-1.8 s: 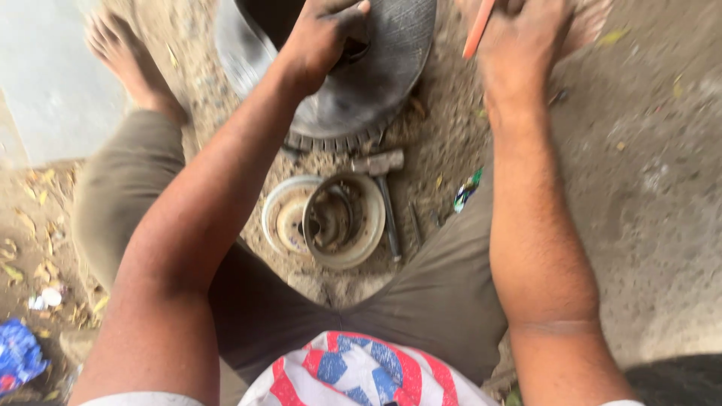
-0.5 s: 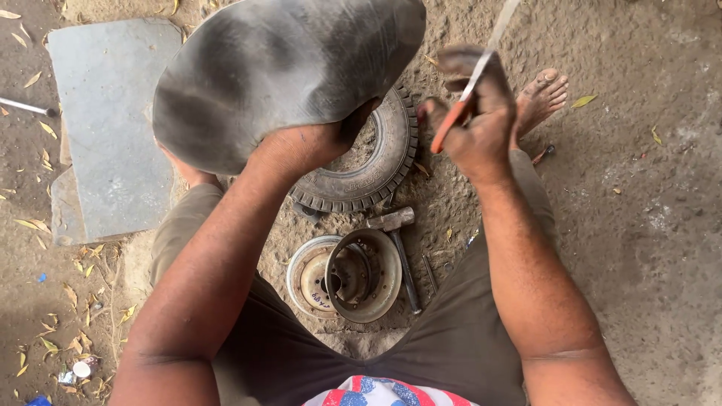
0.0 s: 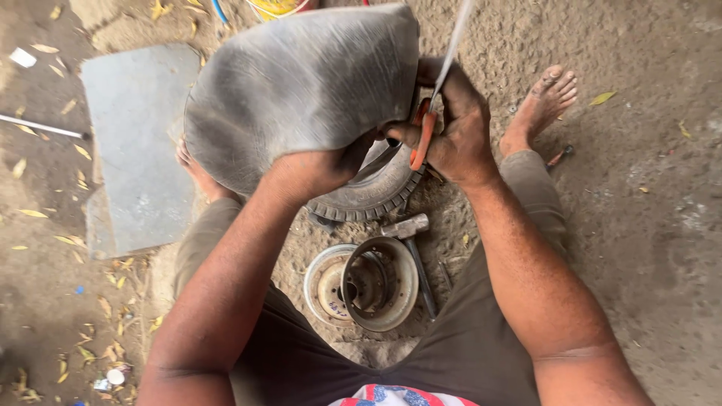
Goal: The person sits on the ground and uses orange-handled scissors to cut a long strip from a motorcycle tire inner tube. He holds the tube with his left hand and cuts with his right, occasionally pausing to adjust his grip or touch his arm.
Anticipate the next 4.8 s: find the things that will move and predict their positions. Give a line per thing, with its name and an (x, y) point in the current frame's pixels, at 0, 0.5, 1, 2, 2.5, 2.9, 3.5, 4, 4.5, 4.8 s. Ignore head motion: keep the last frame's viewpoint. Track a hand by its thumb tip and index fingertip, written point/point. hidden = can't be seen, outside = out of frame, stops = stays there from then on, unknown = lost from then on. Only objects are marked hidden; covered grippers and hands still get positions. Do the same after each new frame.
gray rubber inner tube: (302, 90) (317, 85) (308, 97) (302, 94) (311, 97) (301, 92) (283, 89) (296, 94) (311, 102) (287, 81)
orange-handled scissors: (435, 101) (439, 109) (433, 93) (430, 93) (422, 91) (430, 93) (455, 94) (427, 94) (437, 97) (451, 86)
left hand: (373, 137)/(379, 111) (374, 130)/(376, 107) (381, 126)/(383, 103) (384, 119)/(389, 105) (370, 125)/(401, 108) (369, 107)/(366, 86) (349, 79)/(346, 78) (363, 95)/(369, 93) (384, 121)/(391, 112) (354, 101)/(356, 89)
right hand: (390, 135)/(408, 78) (388, 134)/(440, 44) (383, 119)/(430, 47) (387, 111)/(419, 76) (393, 109)/(410, 86) (396, 113)/(415, 96) (418, 110)/(435, 78) (395, 112)/(409, 97) (406, 117)/(417, 105) (417, 115)/(422, 86)

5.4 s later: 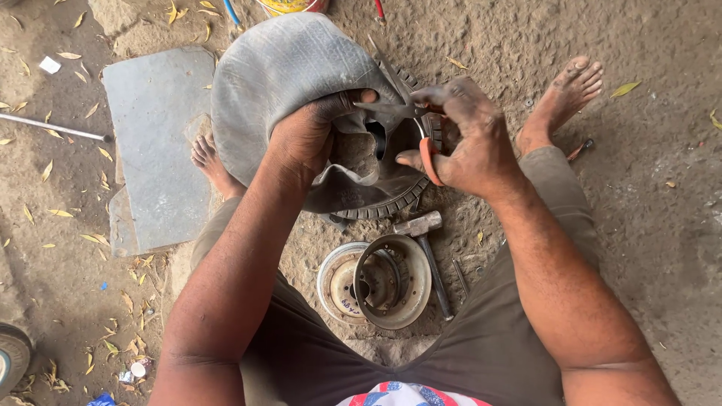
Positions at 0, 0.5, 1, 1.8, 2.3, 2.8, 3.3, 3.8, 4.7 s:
gray rubber inner tube: (299, 88) (293, 90) (292, 94) (291, 90) (299, 103) (299, 101) (307, 103) (312, 106) (318, 100)
orange-handled scissors: (413, 113) (410, 119) (409, 120) (411, 120) (405, 128) (409, 125) (409, 127) (410, 130) (446, 114)
left hand: (366, 99)/(361, 88) (362, 111)/(365, 102) (365, 105)/(359, 92) (362, 111)/(360, 98) (361, 115)/(357, 105) (373, 115)/(372, 106) (382, 118)/(378, 109) (382, 120)/(377, 111) (387, 159)/(383, 152)
right hand: (398, 159)/(419, 102) (395, 164)/(418, 106) (394, 156)/(416, 112) (398, 152)/(420, 104) (393, 154)/(415, 117) (388, 159)/(419, 119) (385, 164)/(419, 121) (385, 161)/(420, 124) (424, 147)/(426, 103)

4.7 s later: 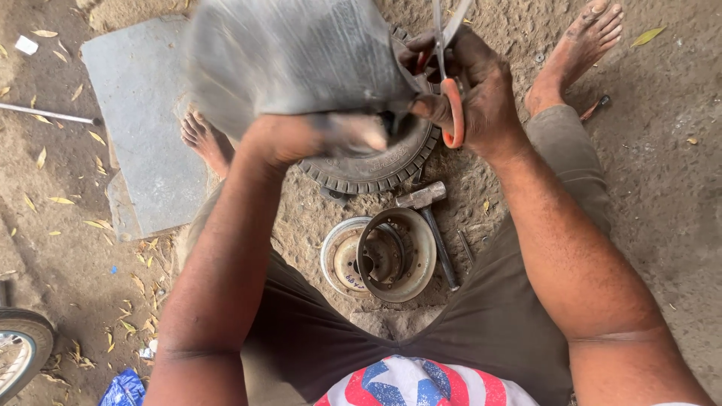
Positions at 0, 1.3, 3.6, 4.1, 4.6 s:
gray rubber inner tube: (299, 62) (361, 95) hidden hidden (369, 73)
orange-handled scissors: (444, 70) (435, 76) (305, 302) (317, 283) (397, 122)
left hand: (381, 127)/(378, 118) (387, 78)/(370, 65) unknown
right hand: (420, 110)/(422, 58) (400, 88)/(417, 72) (327, 340)/(315, 302) (328, 316)/(330, 285) (380, 166)/(391, 128)

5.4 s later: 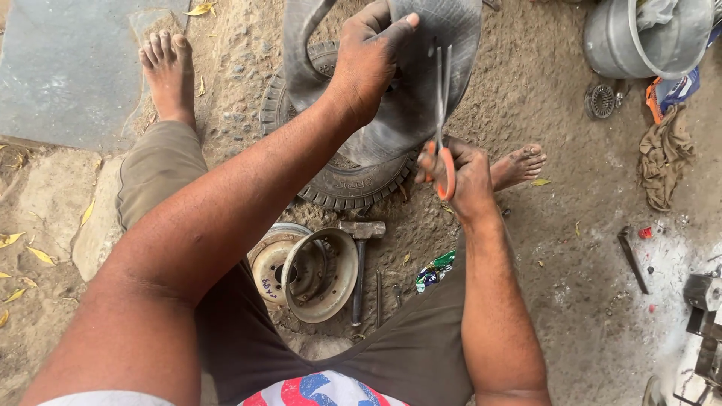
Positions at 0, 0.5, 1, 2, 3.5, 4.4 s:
gray rubber inner tube: (412, 79) (412, 93) (413, 94) (414, 98) (448, 92) (452, 99)
orange-handled scissors: (441, 133) (460, 120) (456, 140) (461, 128) (455, 130) (466, 125)
left hand: (412, 20)/(418, 23) (418, 47)/(424, 53) unknown
right hand: (419, 162)/(425, 153) (434, 143)/(440, 140) (437, 154)/(442, 153) (438, 145)/(445, 148) (432, 153)/(434, 155) (445, 145)/(447, 151)

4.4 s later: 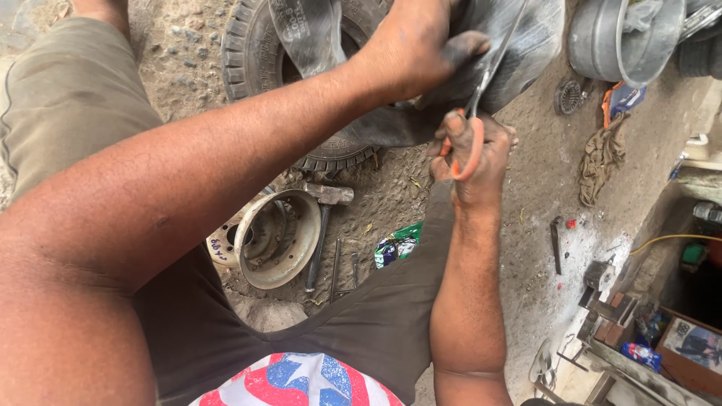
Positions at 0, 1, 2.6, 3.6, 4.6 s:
gray rubber inner tube: (463, 68) (459, 57) hidden (479, 59) (465, 52)
orange-handled scissors: (476, 101) (471, 94) (483, 108) (493, 106) (475, 99)
right hand: (453, 120)/(446, 126) (448, 122)/(440, 120) (459, 132)/(459, 130) (487, 147)/(460, 141) (443, 134)/(444, 129)

